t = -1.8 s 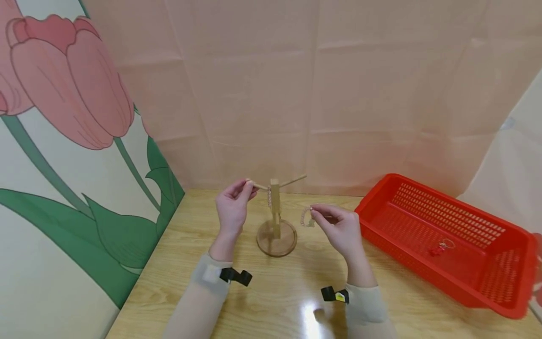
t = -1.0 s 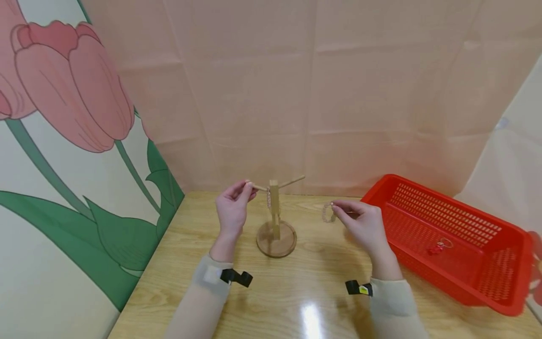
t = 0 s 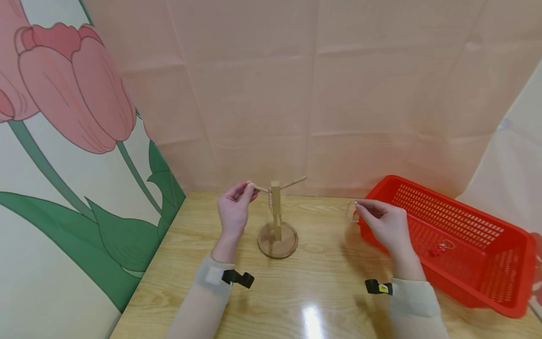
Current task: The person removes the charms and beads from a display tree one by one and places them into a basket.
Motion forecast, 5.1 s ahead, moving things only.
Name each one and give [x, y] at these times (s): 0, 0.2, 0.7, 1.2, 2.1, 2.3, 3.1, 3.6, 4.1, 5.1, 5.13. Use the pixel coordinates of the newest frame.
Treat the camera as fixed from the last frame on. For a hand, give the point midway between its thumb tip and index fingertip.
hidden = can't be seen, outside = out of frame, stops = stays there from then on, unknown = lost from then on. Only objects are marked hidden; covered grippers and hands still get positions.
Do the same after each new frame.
pink bead bracelet: [353, 212] [361, 211] [376, 210] [386, 213] [391, 222] [391, 224] [397, 228] [402, 230] [404, 234] stops
right hand: [367, 205] [378, 202] [393, 201] [401, 205] [404, 215] [403, 217] [407, 223] [412, 225] [416, 229] [423, 229] [424, 229]

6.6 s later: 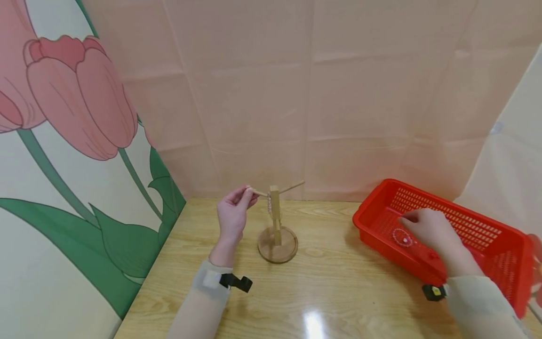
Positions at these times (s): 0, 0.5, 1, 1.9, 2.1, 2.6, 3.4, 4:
left hand: [262, 188] [269, 186] [272, 187] stops
right hand: [409, 221] [376, 201] [331, 213] [299, 214] stops

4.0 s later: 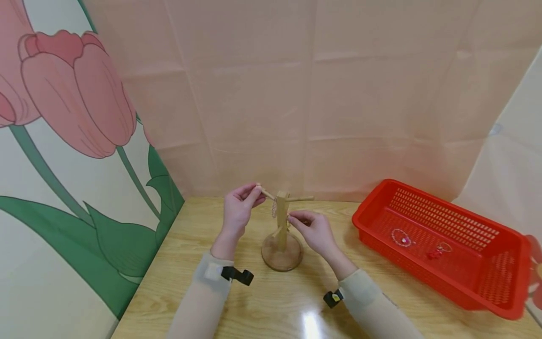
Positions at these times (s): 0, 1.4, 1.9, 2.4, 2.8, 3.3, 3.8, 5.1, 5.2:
yellow bead bracelet: [288, 223] [288, 217] [289, 212] [290, 210] [290, 208] [291, 205] [291, 204] [295, 202] [296, 202]
right hand: [298, 217] [300, 209] [302, 205] [304, 203] [304, 201] [305, 197] [304, 196] [309, 195] [309, 195]

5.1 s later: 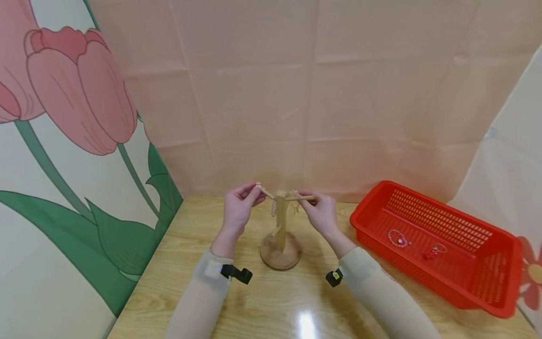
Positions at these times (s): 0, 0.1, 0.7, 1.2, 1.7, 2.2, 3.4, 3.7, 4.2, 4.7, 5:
yellow bead bracelet: [295, 202] [296, 201] [306, 198] [316, 194] [334, 193] [354, 192] [381, 210] [381, 213] [380, 218] [382, 228] [381, 230]
right hand: [308, 195] [309, 195] [318, 192] [329, 188] [349, 187] [368, 187] [394, 204] [394, 207] [393, 212] [395, 222] [394, 224]

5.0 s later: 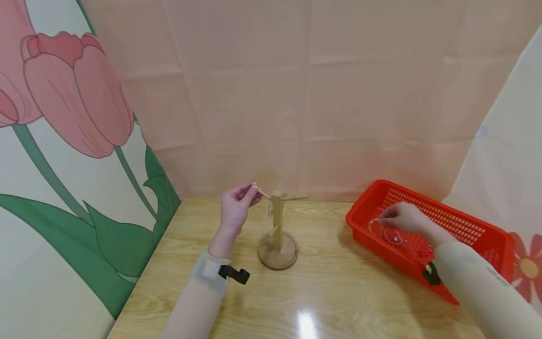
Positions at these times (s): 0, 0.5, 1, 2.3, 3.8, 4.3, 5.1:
left hand: [268, 186] [268, 187] [267, 187] [267, 186] [266, 190] [271, 221] [270, 228]
right hand: [390, 222] [391, 226] [391, 226] [393, 224] [363, 204] [353, 205] [340, 208]

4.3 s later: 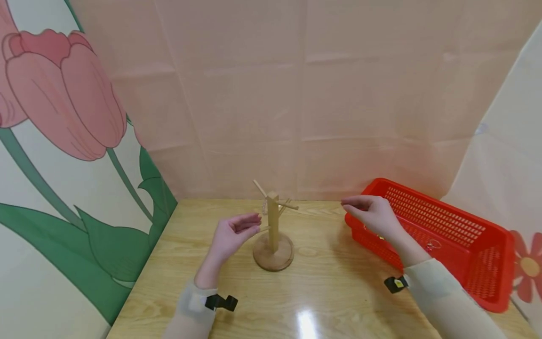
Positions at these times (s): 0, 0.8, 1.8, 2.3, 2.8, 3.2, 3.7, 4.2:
pale bead bracelet: [265, 206] [265, 206] [265, 206] [265, 206] [265, 206] [272, 217] stops
right hand: [353, 206] [339, 208] [322, 208] [303, 209] [291, 210] stops

